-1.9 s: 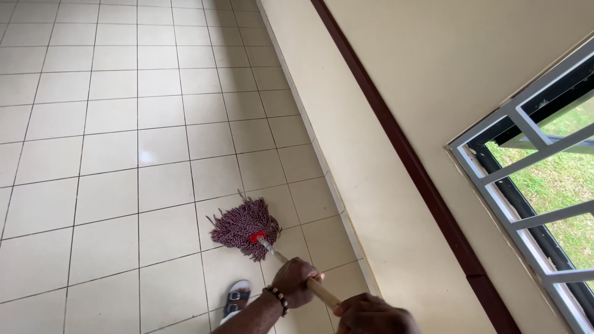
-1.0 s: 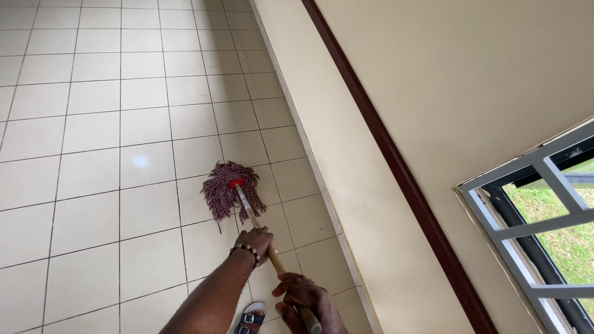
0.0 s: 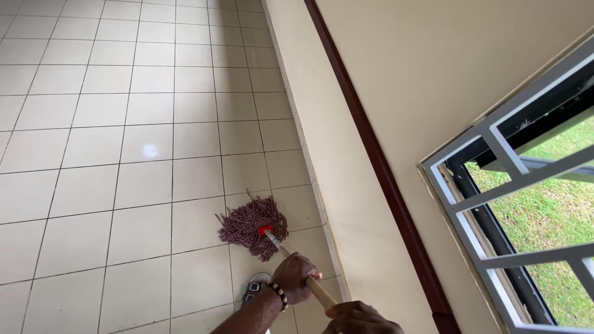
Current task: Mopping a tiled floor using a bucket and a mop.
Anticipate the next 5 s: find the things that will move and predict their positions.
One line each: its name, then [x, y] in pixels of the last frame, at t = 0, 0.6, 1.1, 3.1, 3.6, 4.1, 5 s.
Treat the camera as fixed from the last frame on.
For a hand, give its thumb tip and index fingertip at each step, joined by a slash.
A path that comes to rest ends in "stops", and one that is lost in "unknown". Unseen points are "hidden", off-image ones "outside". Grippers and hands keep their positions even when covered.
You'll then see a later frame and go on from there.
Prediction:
purple string mop with wooden handle: [273, 239] [272, 148] [289, 187] [359, 275] outside [346, 280] outside
left hand: [320, 276]/[308, 288] [300, 198]/[291, 195] [332, 237]/[317, 240] outside outside [382, 324]/[371, 329] outside
right hand: [343, 316]/[340, 322] [311, 210]/[309, 207] [343, 279]/[343, 275] unknown

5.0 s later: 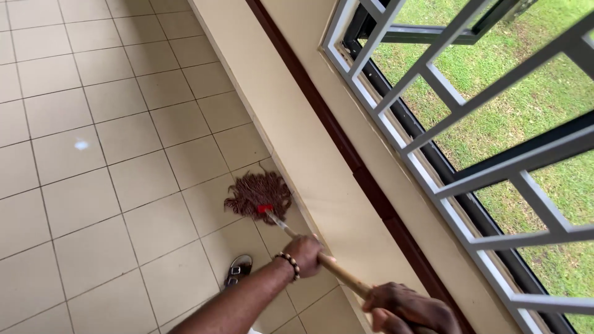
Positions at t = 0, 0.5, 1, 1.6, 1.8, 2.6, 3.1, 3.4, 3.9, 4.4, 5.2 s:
purple string mop with wooden handle: [276, 219] [283, 312] [233, 239] [174, 215] [173, 256] outside [92, 274] [55, 255] outside outside outside
left hand: [329, 262]/[316, 262] [359, 331]/outside [280, 273]/[268, 283] [223, 253]/[225, 253] [237, 294]/[237, 289] outside [181, 303]/[175, 300] [155, 299]/[143, 288] outside outside outside/[66, 332]
right hand: [377, 306]/[378, 320] outside unknown

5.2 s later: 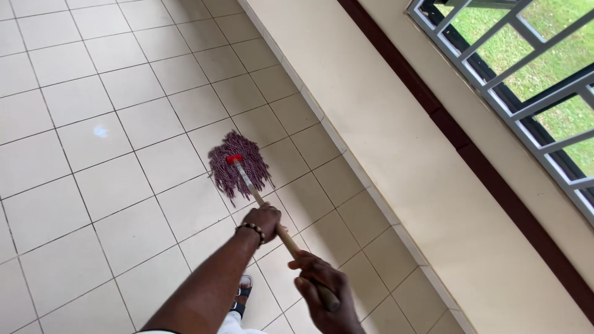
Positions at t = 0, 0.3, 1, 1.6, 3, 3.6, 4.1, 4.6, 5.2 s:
purple string mop with wooden handle: [243, 174] [245, 195] outside [206, 244] outside [58, 259] [58, 289] outside outside
left hand: [287, 230]/[274, 223] [285, 262]/[279, 245] outside [258, 293]/[257, 291] outside [152, 304]/[144, 300] outside/[145, 333] outside outside
right hand: [304, 281]/[300, 281] [303, 324]/[305, 320] outside outside outside outside outside outside outside

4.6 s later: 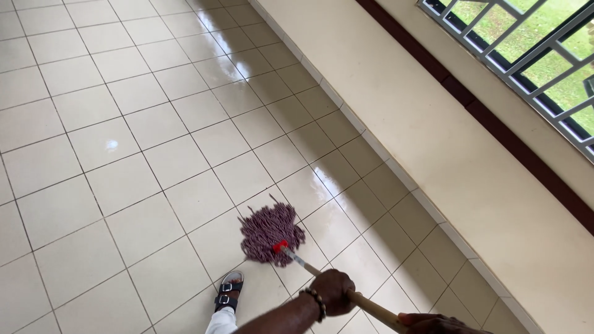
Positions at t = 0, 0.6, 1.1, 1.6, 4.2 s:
purple string mop with wooden handle: [291, 255] [236, 196] [189, 171] [220, 271] outside
left hand: [356, 303]/[345, 301] [294, 233]/[289, 238] [235, 222]/[231, 215] [299, 310]/[283, 306] outside
right hand: [420, 333]/[416, 330] [343, 259]/[338, 257] [264, 250]/[255, 247] outside outside

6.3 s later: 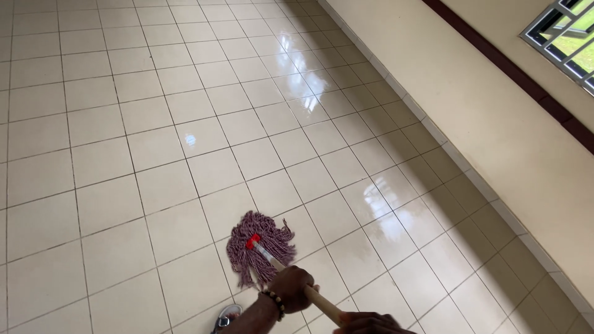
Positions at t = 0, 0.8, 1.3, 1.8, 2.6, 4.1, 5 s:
purple string mop with wooden handle: [264, 252] [200, 225] outside outside [59, 256] outside outside
left hand: [318, 287]/[306, 295] [253, 289]/[237, 283] outside outside [121, 328]/[122, 307] outside outside
right hand: [338, 329]/[344, 327] [252, 333]/outside outside outside outside outside outside

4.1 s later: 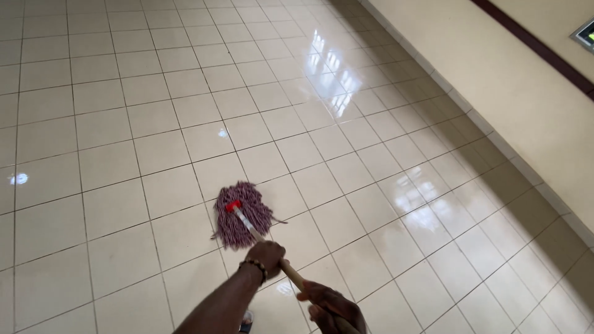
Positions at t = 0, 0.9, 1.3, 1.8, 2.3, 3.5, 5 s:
purple string mop with wooden handle: [243, 219] outside outside [147, 326] [102, 277] outside outside
left hand: [282, 262]/[277, 261] outside outside outside [159, 333]/[160, 318] outside outside
right hand: [312, 305]/[310, 295] outside outside outside outside outside unknown

